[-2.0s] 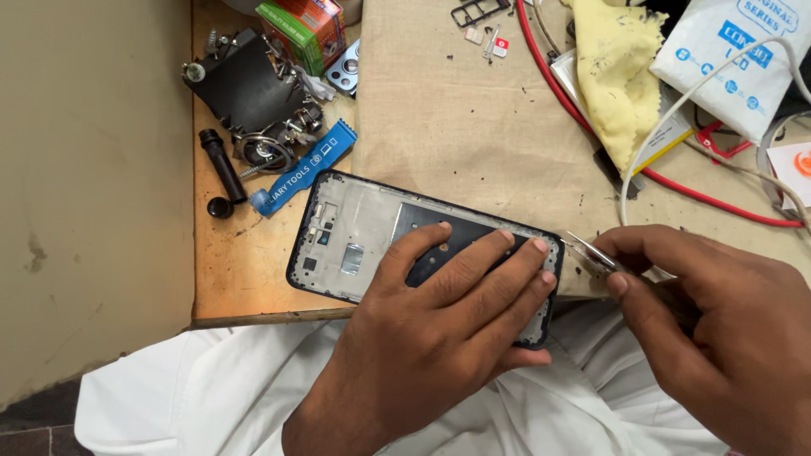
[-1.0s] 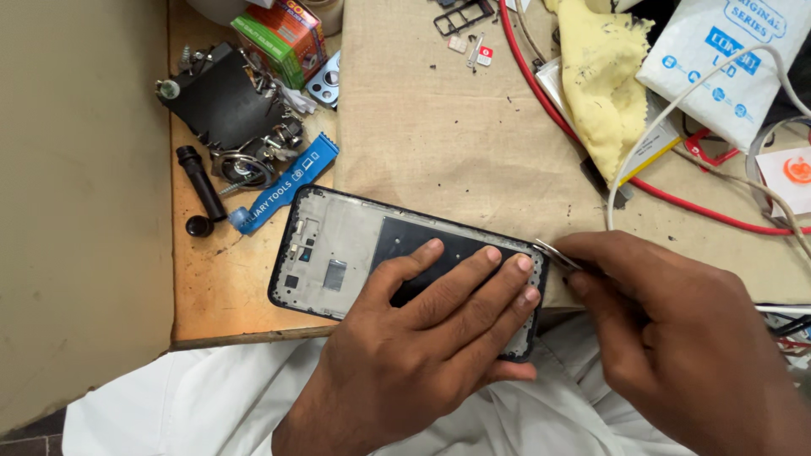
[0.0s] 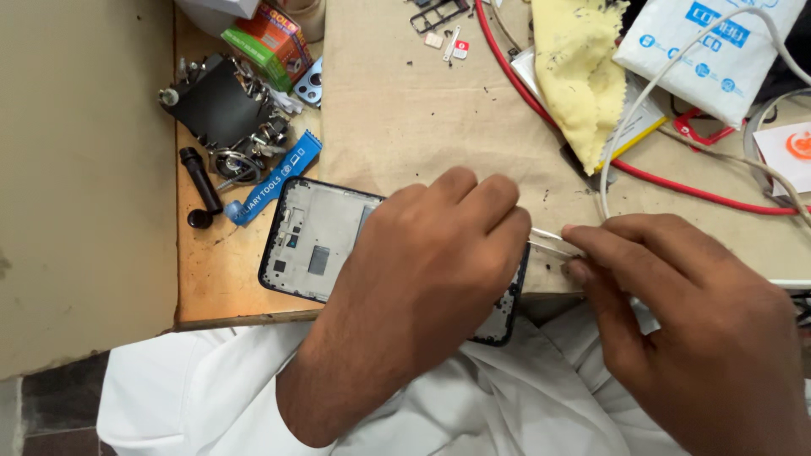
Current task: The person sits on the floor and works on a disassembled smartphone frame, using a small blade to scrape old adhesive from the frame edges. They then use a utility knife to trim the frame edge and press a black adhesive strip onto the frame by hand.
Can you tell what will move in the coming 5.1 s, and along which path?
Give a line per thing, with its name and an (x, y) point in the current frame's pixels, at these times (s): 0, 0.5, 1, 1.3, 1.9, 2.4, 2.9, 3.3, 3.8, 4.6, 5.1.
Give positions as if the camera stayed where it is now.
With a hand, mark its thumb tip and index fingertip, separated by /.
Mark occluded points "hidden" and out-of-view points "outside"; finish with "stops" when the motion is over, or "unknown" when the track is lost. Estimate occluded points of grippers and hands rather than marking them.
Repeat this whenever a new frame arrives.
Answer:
smartphone frame: (393, 260) (393, 260) (406, 254) (408, 255) (407, 258) (406, 257) (407, 258) (407, 261) (412, 261) (420, 263) (420, 261)
metal tweezers: (583, 253) (570, 240) (590, 242) (588, 237) (581, 245) (583, 246) (551, 240) (564, 242) (547, 234) (505, 216) (596, 243)
left hand: (495, 249)/(494, 243) (515, 213)/(504, 200) (520, 364)/(492, 269) (512, 365)/(495, 267) (514, 370)/(492, 274) (514, 370)/(493, 275) (514, 365)/(495, 270) (516, 367)/(496, 276) (516, 367)/(495, 278) (516, 358)/(495, 283) (517, 356)/(492, 280)
right hand: (578, 266)/(576, 229) (570, 260)/(571, 231) (581, 258)/(567, 217) (595, 266)/(564, 223) (595, 272)/(559, 232) (589, 266)/(558, 231) (556, 266)/(521, 221) (584, 278)/(547, 234) (557, 263)/(523, 217) (528, 247)/(486, 209) (590, 257)/(596, 222)

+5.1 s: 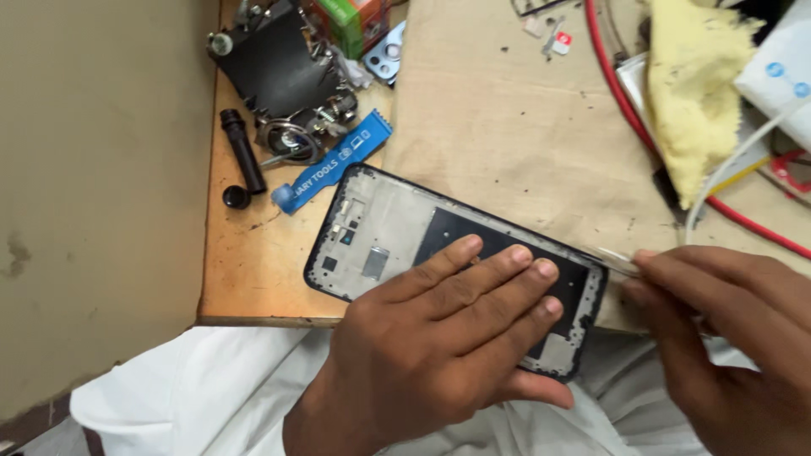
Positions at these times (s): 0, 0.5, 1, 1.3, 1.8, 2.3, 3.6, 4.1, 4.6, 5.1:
smartphone frame: (455, 271) (451, 267) (448, 267) (447, 268) (513, 220) (551, 190) (511, 154) (509, 152) (501, 150) (506, 146)
metal tweezers: (646, 275) (636, 275) (639, 277) (634, 226) (603, 253) (575, 278) (568, 219) (556, 221) (530, 218) (540, 216)
left hand: (568, 390)/(546, 304) (570, 395)/(547, 307) (566, 394)/(545, 305) (562, 397)/(541, 312) (529, 363)/(523, 355) (513, 295)/(509, 186) (412, 174)/(428, 114) (415, 171)/(420, 105) (412, 162)/(414, 95) (415, 161)/(417, 88)
right hand: (635, 288)/(652, 253) (631, 288)/(644, 270) (642, 293)/(640, 272) (635, 241)/(643, 228) (602, 263)/(608, 198) (560, 279)/(568, 236) (569, 278)/(531, 188) (573, 231)/(560, 204) (552, 234)/(530, 207) (555, 238)/(542, 208)

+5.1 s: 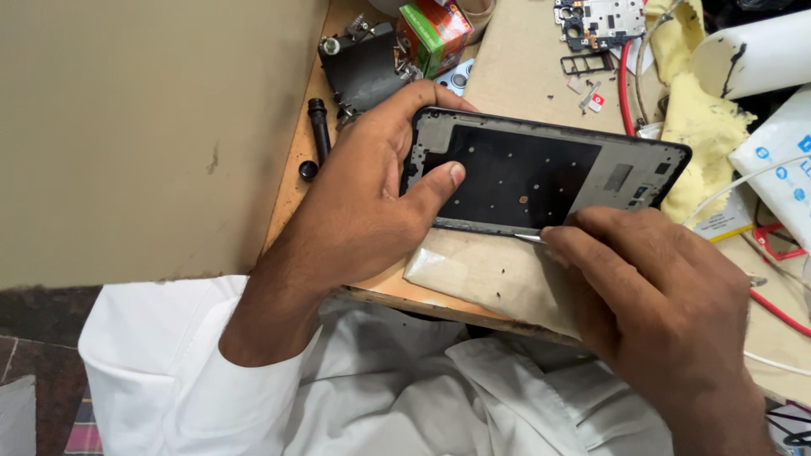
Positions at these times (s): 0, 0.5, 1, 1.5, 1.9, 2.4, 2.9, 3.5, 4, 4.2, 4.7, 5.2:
smartphone frame: (541, 177) (550, 173) (558, 170) (556, 171) (555, 171) (549, 174) (544, 172) (543, 172) (544, 213) stops
metal tweezers: (558, 243) (572, 247) (600, 253) (592, 239) (588, 239) (576, 238) (561, 234) (569, 241) (593, 339) (540, 357) hidden hidden
left hand: (460, 175)/(474, 116) (467, 172)/(480, 119) (477, 170)/(485, 110) (475, 168)/(485, 112) (475, 170)/(482, 108) (471, 172)/(480, 117) (467, 168)/(477, 113) (464, 171)/(477, 117) (482, 230)/(473, 140) (516, 415)/(518, 372) (333, 412)/(344, 390) outside
right hand: (567, 266)/(562, 236) (564, 273)/(567, 242) (572, 261)/(586, 237) (580, 247)/(592, 233) (572, 247)/(587, 232) (569, 245)/(569, 230) (561, 245)/(565, 234) (548, 245)/(559, 226) (566, 335)/(582, 318) (536, 371)/(555, 355) (504, 430)/(503, 422) (479, 426)/(461, 425)

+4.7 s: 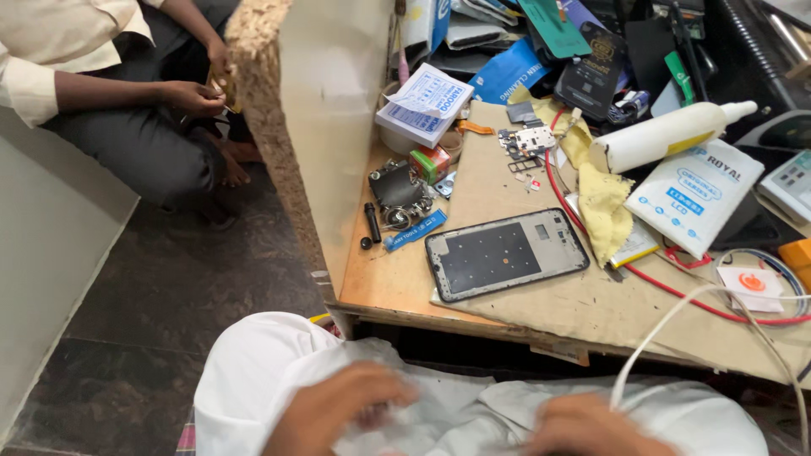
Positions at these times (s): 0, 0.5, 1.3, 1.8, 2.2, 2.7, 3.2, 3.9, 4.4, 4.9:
smartphone frame: (507, 255) (507, 255) (505, 255) (502, 316) (453, 394) outside outside outside outside outside
metal tweezers: hidden hidden (615, 311) (560, 390) (546, 440) outside outside outside (466, 374) (440, 370)
left hand: (386, 422)/(393, 406) outside/(453, 442) (484, 316)/(467, 242) (498, 388)/(443, 311) (407, 385)/(477, 324) outside/(357, 453) outside outside outside outside
right hand: (528, 450)/(525, 442) (507, 452)/(493, 455) (610, 316)/(604, 280) (548, 391)/(563, 365) outside/(535, 409) outside outside outside (460, 387)/(460, 382) (439, 387)/(445, 380)

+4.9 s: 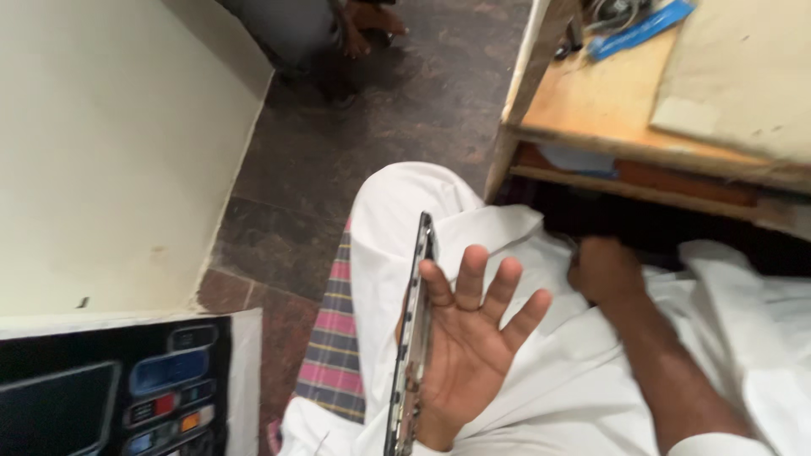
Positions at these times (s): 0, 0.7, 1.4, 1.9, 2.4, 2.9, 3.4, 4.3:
smartphone frame: (411, 342) (486, 288) (523, 411) (510, 338) (508, 333) (494, 333) (491, 335) (498, 333)
metal tweezers: (577, 251) outside outside outside outside outside outside outside
left hand: (409, 320)/(427, 281) (467, 263)/(527, 263) (490, 360)/(535, 328) (451, 290)/(553, 280) (448, 288)/(548, 288) (428, 312)/(535, 303) (424, 316)/(532, 306) (425, 323)/(554, 315)
right hand: (573, 268)/(581, 262) outside outside/(684, 442) outside outside outside/(590, 453) outside outside

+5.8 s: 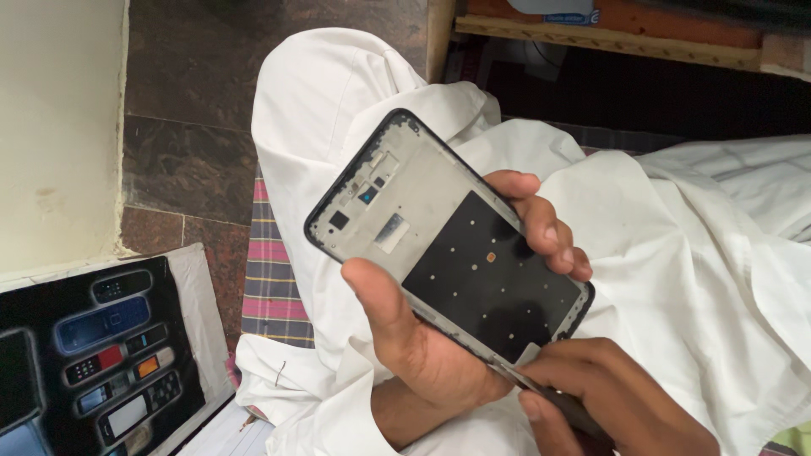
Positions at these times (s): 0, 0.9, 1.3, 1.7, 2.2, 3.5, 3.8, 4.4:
smartphone frame: (451, 251) (456, 248) (452, 250) (445, 255) (445, 250) (436, 259) (429, 266) (424, 263)
metal tweezers: (555, 400) (545, 394) (538, 378) (534, 380) (549, 387) (527, 381) (526, 377) (547, 380)
left hand: (337, 271)/(515, 216) (337, 265)/(525, 208) (336, 268)/(512, 195) (326, 293)/(501, 197) (321, 298)/(500, 212) (314, 318)/(499, 206) (323, 357)/(494, 222) (318, 355)/(487, 216)
right hand: (520, 394)/(525, 373) (522, 393)/(524, 368) (512, 377)/(517, 359) (505, 379)/(512, 361) (525, 390)/(529, 367) (514, 382)/(520, 366) (517, 378)/(518, 355) (515, 380)/(518, 354)

